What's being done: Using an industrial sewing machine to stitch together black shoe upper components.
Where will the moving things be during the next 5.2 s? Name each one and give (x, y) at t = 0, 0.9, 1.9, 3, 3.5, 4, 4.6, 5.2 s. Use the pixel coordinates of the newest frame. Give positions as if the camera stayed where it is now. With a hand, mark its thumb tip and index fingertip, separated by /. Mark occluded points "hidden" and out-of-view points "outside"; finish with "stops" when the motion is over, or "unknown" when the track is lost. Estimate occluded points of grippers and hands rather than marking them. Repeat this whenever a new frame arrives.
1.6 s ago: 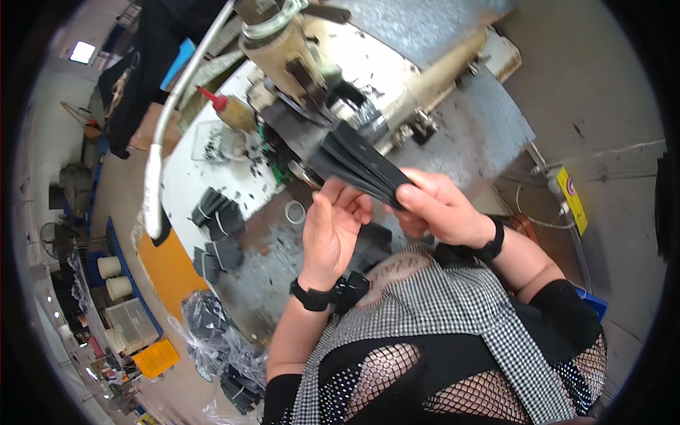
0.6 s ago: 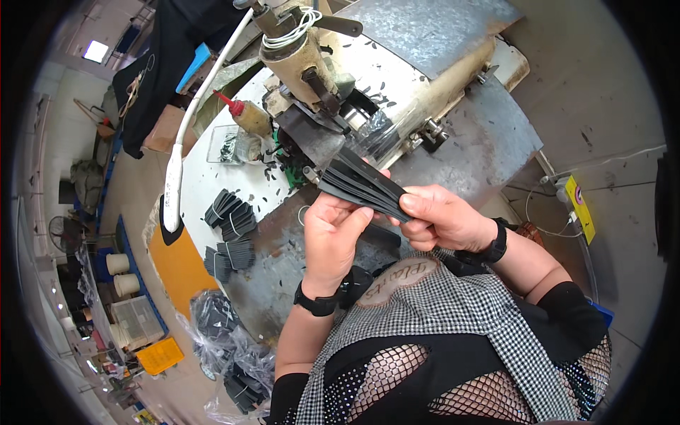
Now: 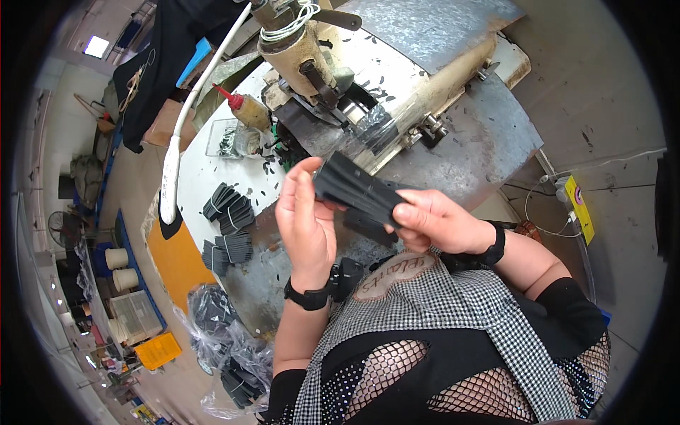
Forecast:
left hand: (303, 174)/(311, 166) (368, 204)/(365, 178) (308, 182)/(342, 186) (352, 201)/(348, 176) (347, 206)/(343, 175) (347, 202)/(346, 184) (366, 197)/(363, 184) (366, 197)/(365, 184)
right hand: (397, 212)/(393, 235) (407, 191)/(398, 221) (399, 212)/(394, 236) (388, 209)/(389, 233) (388, 208)/(390, 231) (385, 215)/(388, 235) (396, 200)/(390, 227) (397, 192)/(390, 221)

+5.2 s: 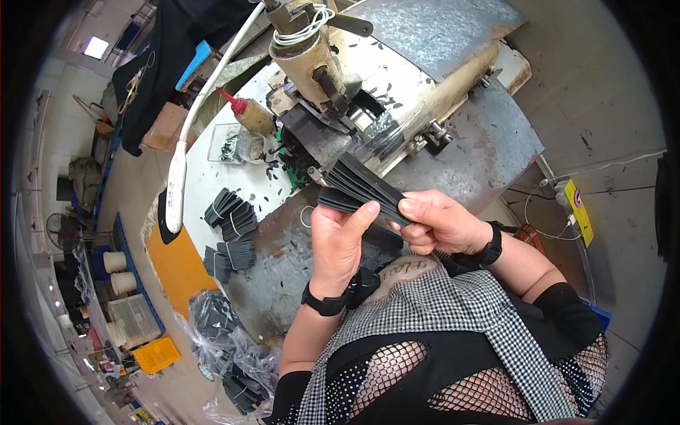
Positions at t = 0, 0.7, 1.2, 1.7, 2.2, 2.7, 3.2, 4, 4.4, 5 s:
stack of black leather strips: (365, 191) (362, 192) (362, 197) (364, 202) (361, 199) (360, 197) (359, 202) (362, 199) (358, 205) (363, 206)
left hand: (375, 205)/(375, 191) (368, 204)/(378, 201) (370, 206)/(376, 199) (359, 197)/(362, 180) (375, 208)/(370, 187) (374, 205)/(375, 187) (379, 215)/(371, 186) (374, 204)/(341, 165) (366, 202)/(337, 162) (371, 201)/(355, 180)

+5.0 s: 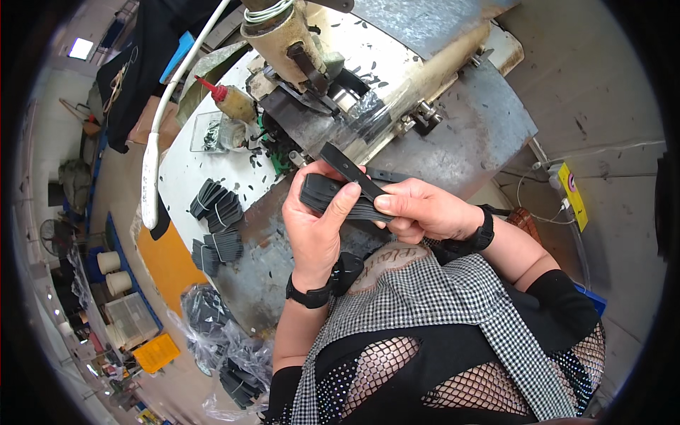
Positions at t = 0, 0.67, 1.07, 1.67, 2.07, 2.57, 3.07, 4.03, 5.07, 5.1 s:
stack of black leather strips: (347, 191) (340, 179) (345, 180) (362, 149) (349, 173) (363, 162) (358, 166) (352, 154) (358, 146) (358, 144)
left hand: (355, 186)/(339, 164) (348, 183)/(340, 156) (355, 184)/(337, 148) (234, 150)/(242, 141) (240, 159)/(240, 140) (359, 180)/(372, 137) (338, 162)/(348, 139) (327, 164)/(338, 136) (332, 157)/(343, 134) (331, 158)/(344, 133)
right hand: (382, 197)/(386, 224) (372, 187)/(376, 217) (372, 198)/(379, 221) (397, 171)/(398, 197) (381, 183)/(387, 205) (372, 163)/(379, 191) (375, 167)/(374, 193) (370, 156)/(369, 184) (379, 150)/(372, 179) (380, 149)/(373, 178)

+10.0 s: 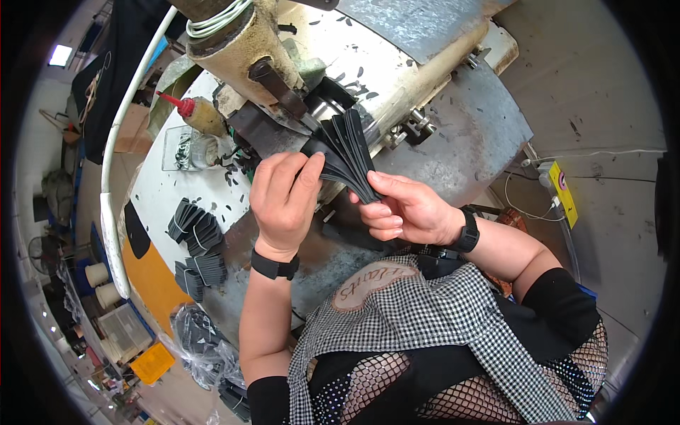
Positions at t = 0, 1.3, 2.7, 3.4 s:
stack of black leather strips: (346, 159) (352, 157) (366, 144) (377, 198)
left hand: (307, 177)/(318, 157) (310, 178)/(320, 158) (355, 184)/(342, 156) (385, 192)/(392, 174)
right hand: (372, 172)/(357, 198) (377, 171)/(360, 195) (388, 181)/(379, 172) (409, 216)/(411, 192)

